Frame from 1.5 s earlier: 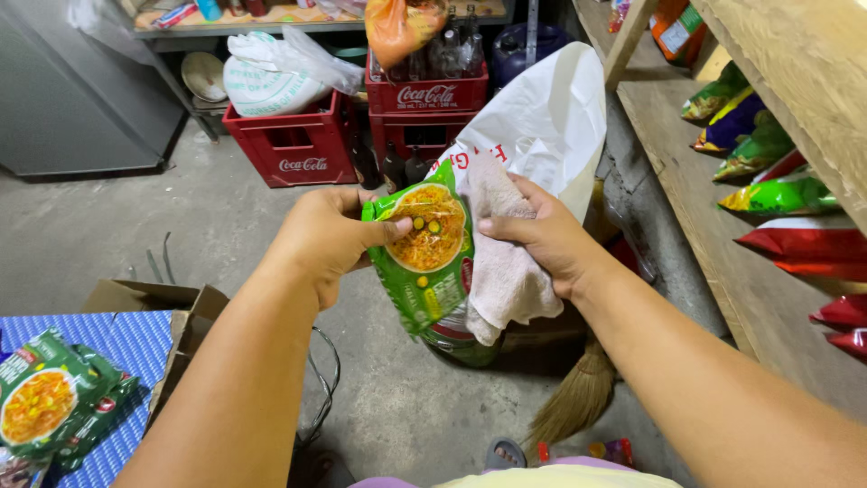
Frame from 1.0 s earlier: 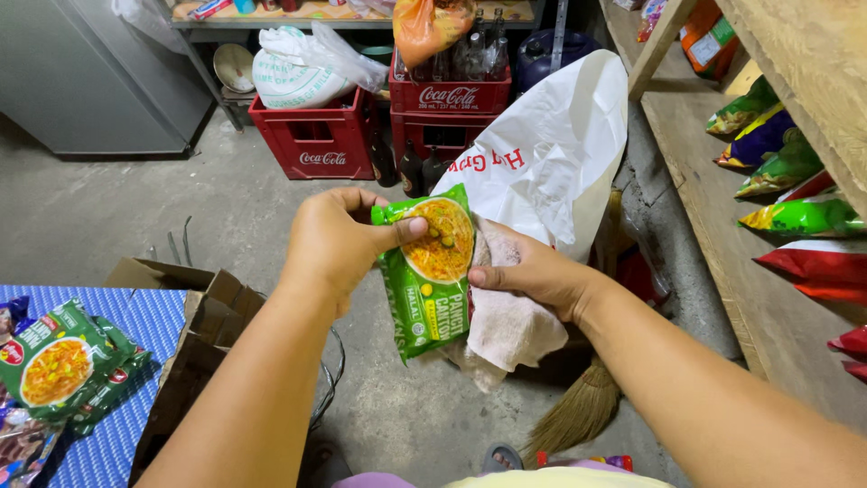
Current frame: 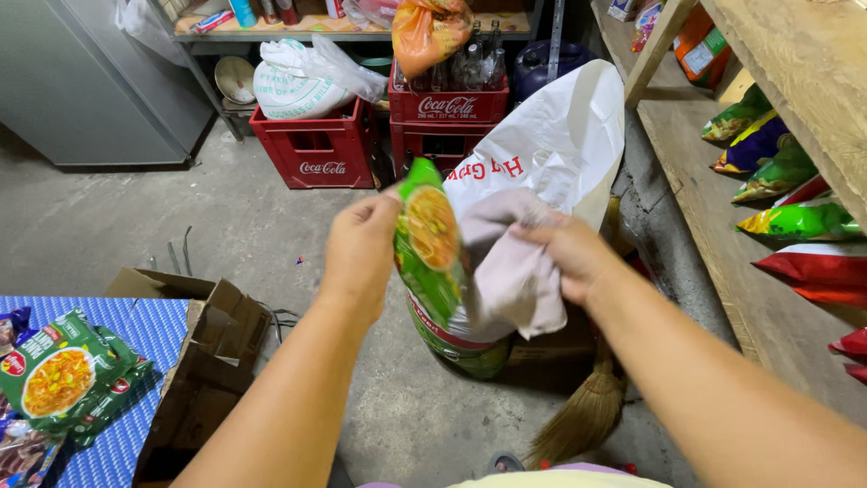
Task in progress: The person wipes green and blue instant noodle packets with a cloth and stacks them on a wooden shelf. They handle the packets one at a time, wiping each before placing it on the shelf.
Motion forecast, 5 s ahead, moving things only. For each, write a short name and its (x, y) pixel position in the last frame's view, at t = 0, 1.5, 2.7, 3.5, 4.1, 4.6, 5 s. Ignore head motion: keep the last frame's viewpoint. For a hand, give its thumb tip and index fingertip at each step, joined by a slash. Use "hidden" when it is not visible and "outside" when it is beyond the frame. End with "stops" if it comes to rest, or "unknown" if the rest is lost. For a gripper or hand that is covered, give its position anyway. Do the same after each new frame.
light green noodle packet: (428, 244) hidden (467, 269) (450, 273) (439, 231) (430, 195) (426, 224)
pale pink cloth: (515, 268) (521, 263) (532, 265) (511, 272) (469, 245) (489, 278) (494, 289)
left hand: (394, 192)/(415, 202) (517, 221)/(514, 207) (466, 204)/(479, 169) (433, 207)/(448, 222) (441, 220)/(460, 225) (356, 172)/(399, 176) (436, 216)/(421, 209)
right hand: (510, 229)/(498, 218) (528, 157)/(515, 182) (514, 179)/(490, 193) (483, 180)/(475, 194) (442, 172)/(439, 191) (484, 177)/(459, 196) (504, 181)/(483, 202)

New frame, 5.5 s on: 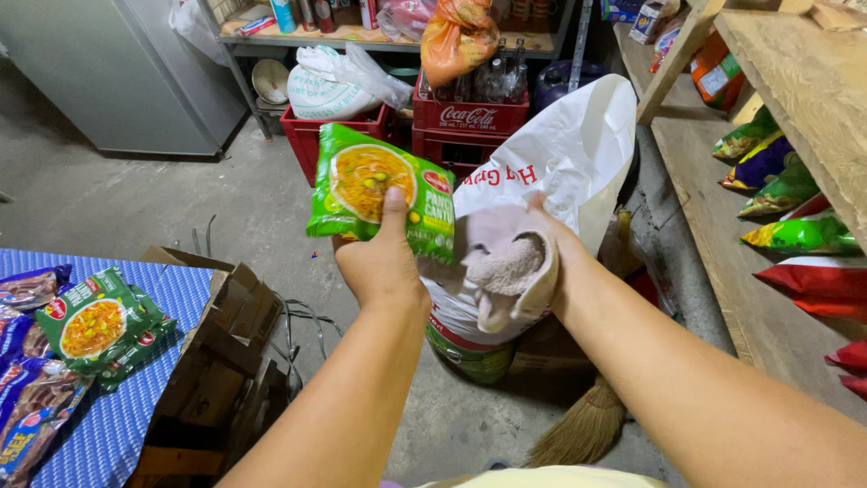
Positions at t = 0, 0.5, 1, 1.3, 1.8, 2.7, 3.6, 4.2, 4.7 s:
light green noodle packet: (383, 194) (398, 192) (396, 220) (403, 224) (408, 225) (397, 218) (414, 214) (399, 219) (424, 218)
pale pink cloth: (504, 264) (479, 268) (483, 275) (495, 287) (511, 295) (519, 264) (498, 274) (518, 267) (522, 282)
left hand: (396, 190)/(368, 189) (429, 195)/(386, 191) (396, 207)/(386, 204) (393, 210)/(381, 207) (395, 212)/(383, 204) (394, 206)/(370, 193) (416, 203)/(398, 186) (393, 210)/(368, 198) (430, 207)/(411, 184)
right hand: (517, 199)/(488, 210) (461, 220)/(454, 219) (458, 211)/(449, 226) (460, 238)/(448, 232) (470, 252)/(454, 249) (520, 220)/(492, 223) (495, 217)/(485, 224) (524, 213)/(506, 218) (494, 233)/(477, 214)

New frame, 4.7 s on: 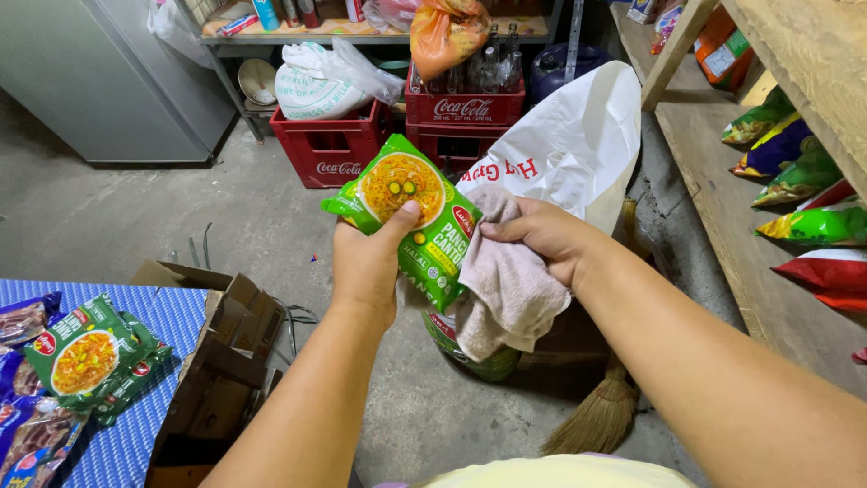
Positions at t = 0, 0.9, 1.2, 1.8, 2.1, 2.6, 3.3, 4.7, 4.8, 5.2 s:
light green noodle packet: (409, 217) (469, 237) (439, 249) (391, 252) (445, 217) (258, 268) (144, 237) hidden hidden hidden
pale pink cloth: (508, 278) (541, 262) (516, 221) (386, 195) (500, 251) (358, 278) outside stops
left hand: (414, 206)/(394, 183) (460, 284)/(457, 203) (423, 219)/(435, 229) (378, 200)/(405, 187) (418, 193)/(453, 187) (205, 253)/(256, 234) (165, 267)/(160, 220) unknown
right hand: (482, 228)/(464, 210) (508, 189)/(489, 199) (514, 199)/(496, 167) (396, 256)/(362, 212) (469, 154)/(440, 167) (365, 194)/(351, 220) (195, 171)/(147, 225) unknown

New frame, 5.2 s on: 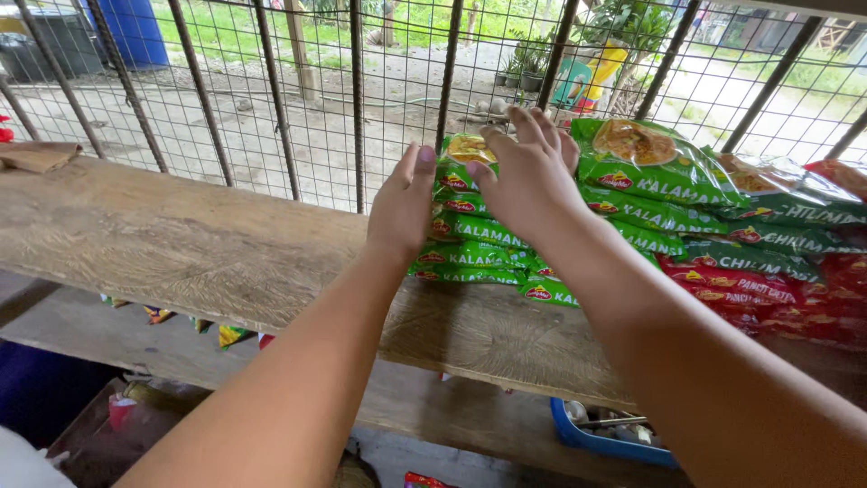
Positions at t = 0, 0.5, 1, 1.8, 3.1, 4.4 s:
light green noodle packet: (471, 163) (417, 208) hidden hidden hidden hidden
left hand: (429, 150)/(410, 146) (265, 322)/(220, 261) unknown
right hand: (469, 167)/(484, 127) (251, 331)/(202, 348) unknown

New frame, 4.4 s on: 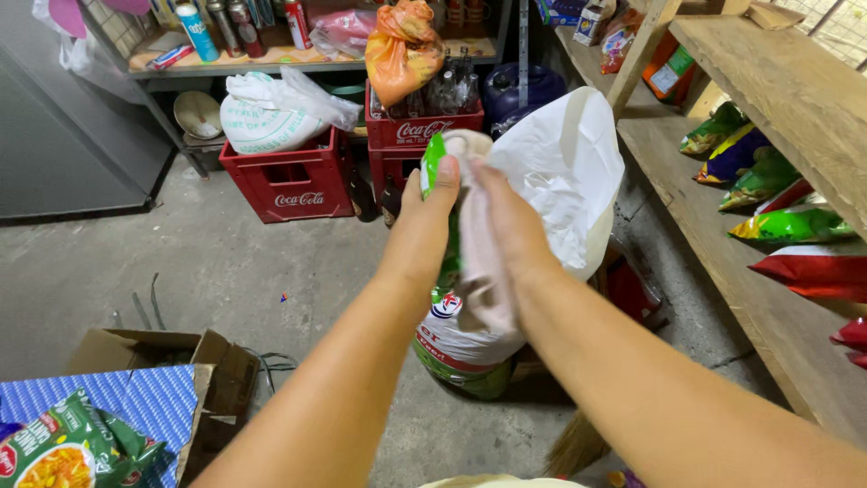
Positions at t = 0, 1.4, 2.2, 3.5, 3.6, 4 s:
light green noodle packet: (439, 203) (445, 233) (425, 242) (386, 249) (374, 230) (353, 236)
pale pink cloth: (481, 237) (508, 281) (527, 252) (443, 290) (457, 277) (437, 287)
left hand: (436, 162)/(430, 167) (433, 198)/(448, 204) (405, 210)/(419, 213) (371, 223)/(377, 217) (352, 210)/(356, 207) (332, 212)/(340, 206)
right hand: (480, 165)/(454, 175) (505, 185)/(482, 197) (505, 187)/(491, 183) (434, 203)/(417, 202) (426, 211)/(405, 215) (442, 227)/(421, 229)

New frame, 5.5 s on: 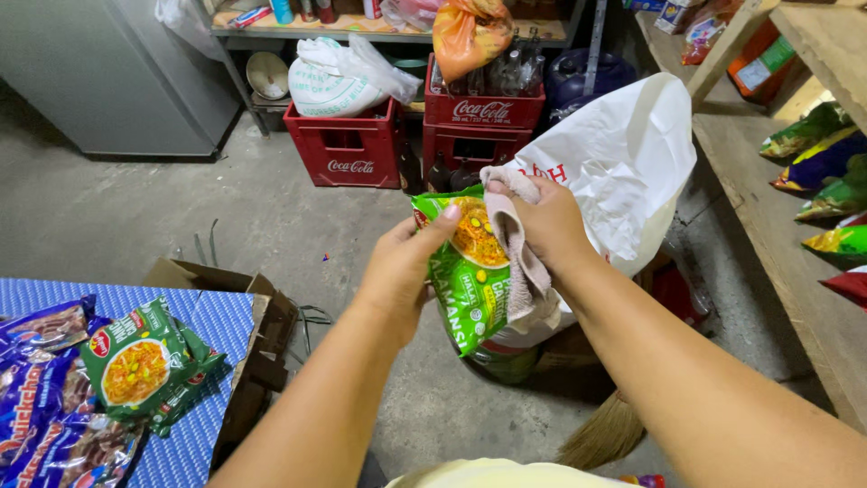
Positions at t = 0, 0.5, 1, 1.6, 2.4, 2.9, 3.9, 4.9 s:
light green noodle packet: (467, 268) (441, 271) (448, 281) (452, 272) (385, 288) (285, 288) (8, 451) (759, 230)
pale pink cloth: (522, 251) (496, 234) (430, 207) (472, 239) (437, 330) (347, 317) (150, 464) hidden
left hand: (447, 210)/(459, 213) (418, 221)/(432, 230) (409, 166)/(453, 186) (463, 202)/(481, 229) (336, 243)/(322, 256) (287, 259)/(319, 242) outside (682, 176)/(694, 196)
right hand: (486, 189)/(485, 188) (495, 188)/(501, 173) (433, 177)/(418, 179) (457, 171)/(438, 178) (391, 224)/(358, 243) (277, 279)/(273, 269) (125, 432)/(17, 382) (855, 259)/(841, 234)

